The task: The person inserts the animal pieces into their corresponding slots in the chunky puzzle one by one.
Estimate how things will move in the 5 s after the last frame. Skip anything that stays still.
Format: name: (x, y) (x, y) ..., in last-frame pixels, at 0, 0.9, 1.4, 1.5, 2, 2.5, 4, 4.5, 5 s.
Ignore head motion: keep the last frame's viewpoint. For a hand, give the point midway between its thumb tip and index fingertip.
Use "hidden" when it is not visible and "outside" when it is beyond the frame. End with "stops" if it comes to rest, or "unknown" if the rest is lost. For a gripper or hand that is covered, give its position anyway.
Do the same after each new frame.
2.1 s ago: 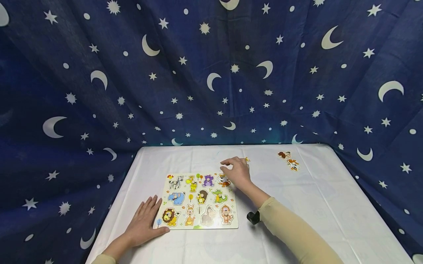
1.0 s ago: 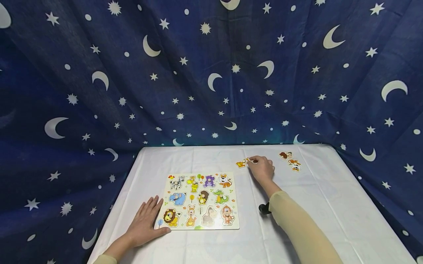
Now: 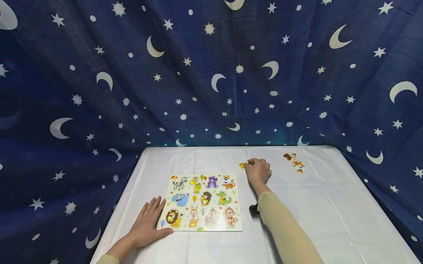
yellow-orange kangaroo puzzle piece: (245, 165) (245, 164) (245, 164) (245, 164) (245, 163) (240, 160) (209, 185) (198, 209) (196, 217)
right hand: (249, 164) (250, 164) (251, 164) (251, 164) (251, 162) (243, 159) (210, 184) (199, 207) (196, 215)

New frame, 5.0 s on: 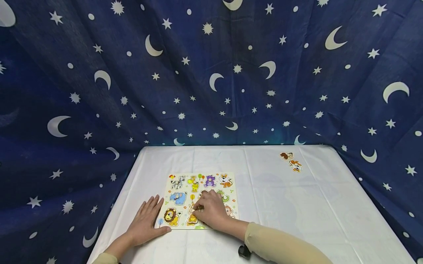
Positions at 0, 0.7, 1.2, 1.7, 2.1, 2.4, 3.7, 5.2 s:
right hand: (194, 214) (192, 217) (192, 217) (192, 217) (192, 217) (192, 217) (233, 179) (298, 165)

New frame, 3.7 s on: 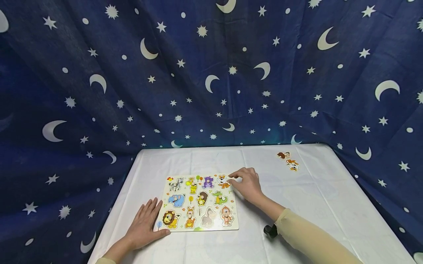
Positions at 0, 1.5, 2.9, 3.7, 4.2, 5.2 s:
right hand: (230, 180) (295, 165) (299, 166) (297, 166) (295, 168) (293, 170)

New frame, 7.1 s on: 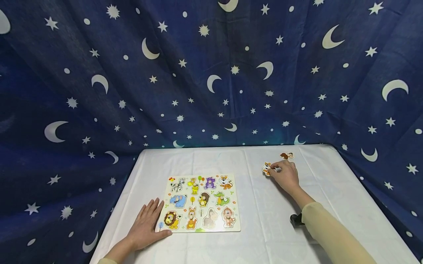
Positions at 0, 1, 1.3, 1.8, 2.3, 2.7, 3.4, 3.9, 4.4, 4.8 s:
orange tiger puzzle piece: (268, 169) (237, 177) (230, 179) (226, 181) stops
right hand: (272, 170) (239, 179) (233, 180) (228, 183) stops

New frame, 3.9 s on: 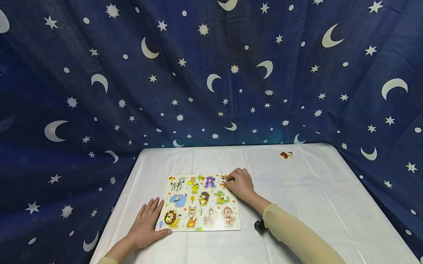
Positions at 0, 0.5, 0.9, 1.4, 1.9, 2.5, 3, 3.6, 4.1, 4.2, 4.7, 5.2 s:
right hand: (227, 183) (227, 184) (227, 184) (235, 176) (256, 168) (281, 162) (289, 162) (290, 161) (291, 159) stops

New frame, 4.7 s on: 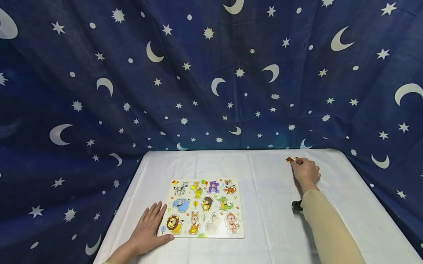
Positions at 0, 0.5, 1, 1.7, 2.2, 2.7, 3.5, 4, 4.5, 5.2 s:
brown animal puzzle piece: (292, 160) (289, 161) (285, 161) (284, 163) (285, 163) (281, 164) (260, 166) (248, 173) (235, 184) (222, 205)
right hand: (299, 163) (297, 163) (292, 162) (292, 163) (292, 163) (289, 163) (264, 166) (251, 172) (239, 183) (225, 205)

